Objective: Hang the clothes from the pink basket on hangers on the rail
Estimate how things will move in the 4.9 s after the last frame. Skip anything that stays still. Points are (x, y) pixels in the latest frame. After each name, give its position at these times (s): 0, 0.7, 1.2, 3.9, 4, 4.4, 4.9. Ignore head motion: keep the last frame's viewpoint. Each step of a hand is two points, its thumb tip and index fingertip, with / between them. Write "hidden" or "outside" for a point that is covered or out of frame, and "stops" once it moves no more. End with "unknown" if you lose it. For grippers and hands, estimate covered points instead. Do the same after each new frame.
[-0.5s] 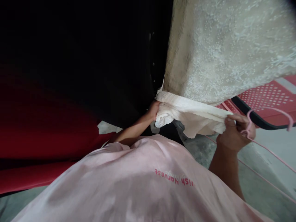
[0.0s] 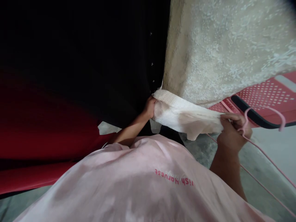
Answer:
white garment: (187, 115) (189, 127) (171, 122) (180, 119) (187, 123) (188, 120) (186, 118)
pink wire hanger: (246, 143) (238, 141) hidden (210, 120) (221, 120) (232, 124) (234, 125)
left hand: (158, 99)/(160, 97) (178, 118)/(181, 118) (167, 104)/(168, 104) (162, 89)/(162, 90) (173, 107)/(175, 101) (169, 101)/(172, 90) (160, 89)/(161, 83)
right hand: (221, 118)/(223, 118) (206, 119)/(207, 120) unknown

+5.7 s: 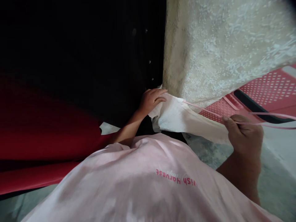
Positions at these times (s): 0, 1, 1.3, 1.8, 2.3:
white garment: (185, 117) (182, 96) (178, 103) (164, 116) (158, 125)
pink wire hanger: (234, 121) (212, 97) (192, 81) (200, 86) (191, 106)
left hand: (167, 98)/(167, 92) (190, 134)/(188, 126) (184, 118)/(178, 116) (135, 130)/(144, 125) (116, 115)/(133, 125)
right hand: (224, 118)/(232, 131) (214, 97)/(210, 98) (191, 83)/(191, 78) (202, 99)/(210, 95) (221, 132)/(215, 127)

